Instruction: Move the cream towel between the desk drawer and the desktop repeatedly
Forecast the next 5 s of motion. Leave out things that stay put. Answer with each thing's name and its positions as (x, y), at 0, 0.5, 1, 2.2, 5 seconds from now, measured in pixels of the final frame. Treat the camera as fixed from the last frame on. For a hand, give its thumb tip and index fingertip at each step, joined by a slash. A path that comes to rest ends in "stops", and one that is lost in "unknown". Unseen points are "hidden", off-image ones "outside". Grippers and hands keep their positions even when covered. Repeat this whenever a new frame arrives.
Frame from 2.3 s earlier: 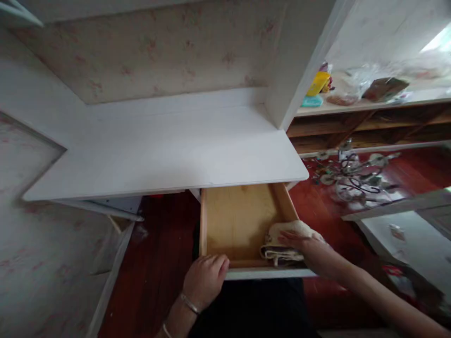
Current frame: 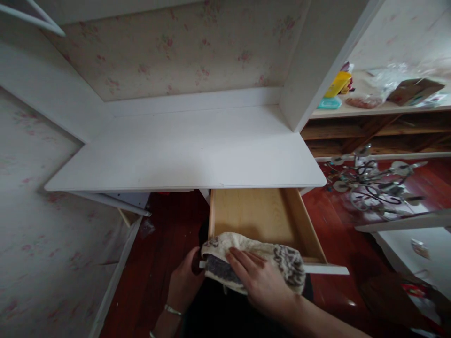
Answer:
cream patterned towel: (252, 264) (240, 219) (340, 239) (253, 200) hidden
wooden drawer with white front: (262, 228) (262, 216) (248, 195) stops
left hand: (203, 265)/(199, 248) (209, 236)/(190, 218) (214, 193)/(214, 178) (193, 168)/(192, 162) (192, 167)/(192, 162)
right hand: (251, 277)/(226, 256) (256, 223)/(251, 200) (336, 225)/(339, 220) (251, 190)/(256, 188) unknown

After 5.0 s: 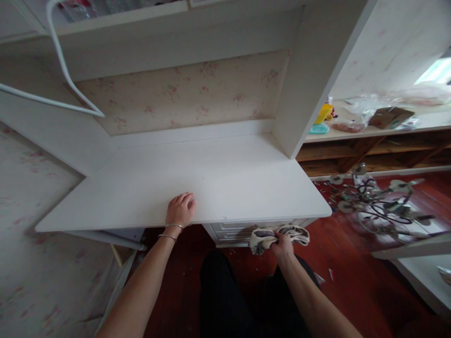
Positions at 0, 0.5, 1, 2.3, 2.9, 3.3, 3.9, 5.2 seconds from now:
cream patterned towel: hidden (304, 239) (273, 154) (224, 180) stops

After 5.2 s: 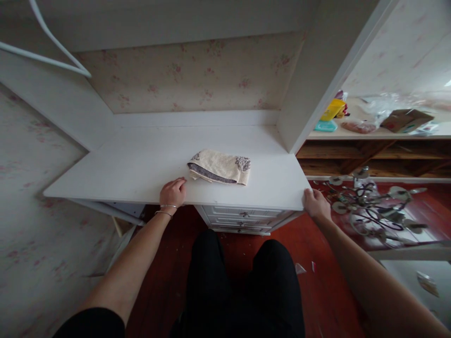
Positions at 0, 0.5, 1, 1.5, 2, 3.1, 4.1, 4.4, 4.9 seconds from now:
wooden drawer with white front: (244, 213) (244, 213) (244, 213) (244, 213) (244, 213) (246, 214) (251, 253) (252, 256) (252, 258)
left hand: (182, 185)/(187, 181) (182, 185)/(187, 181) (183, 185)/(187, 181) (184, 186)/(188, 182) (185, 185)/(188, 182) (187, 210)/(190, 205) (201, 189)/(209, 179) (208, 179)/(218, 174) (212, 183)/(214, 173)

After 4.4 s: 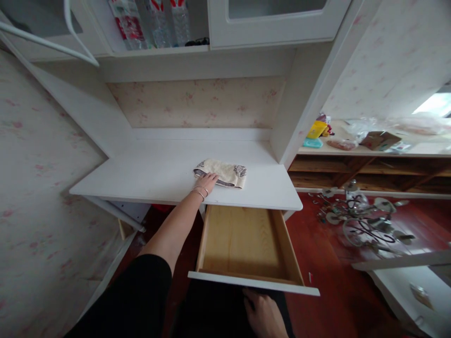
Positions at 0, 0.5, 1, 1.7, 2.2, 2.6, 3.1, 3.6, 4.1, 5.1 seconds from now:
cream patterned towel: (221, 174) (221, 174) (221, 174) (220, 173) (221, 175) (216, 187) (220, 203) (235, 237) (232, 215) (240, 218)
left hand: (211, 181)/(220, 178) (214, 185)/(217, 177) (214, 184)/(217, 176) (216, 184)/(220, 177) (216, 178)/(221, 176) (217, 197)/(218, 192) (215, 213)/(229, 203) (232, 243)/(238, 229) (230, 219)/(233, 210) (244, 218)/(244, 210)
right hand: (250, 300)/(242, 292) (252, 297)/(242, 297) (251, 298)/(241, 295) (257, 318)/(243, 303) (256, 307)/(244, 300) (254, 302)/(244, 297) (253, 301)/(245, 299) (253, 303)/(245, 298) stops

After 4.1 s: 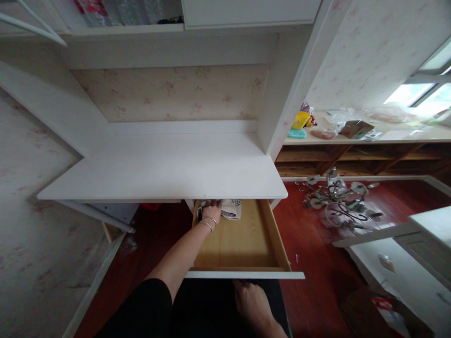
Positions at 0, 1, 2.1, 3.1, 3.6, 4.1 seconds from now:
cream patterned towel: (221, 208) (230, 209) (244, 247) hidden hidden (250, 220)
left hand: (219, 213)/(221, 203) (233, 210)/(233, 202) (246, 264)/(245, 267) unknown

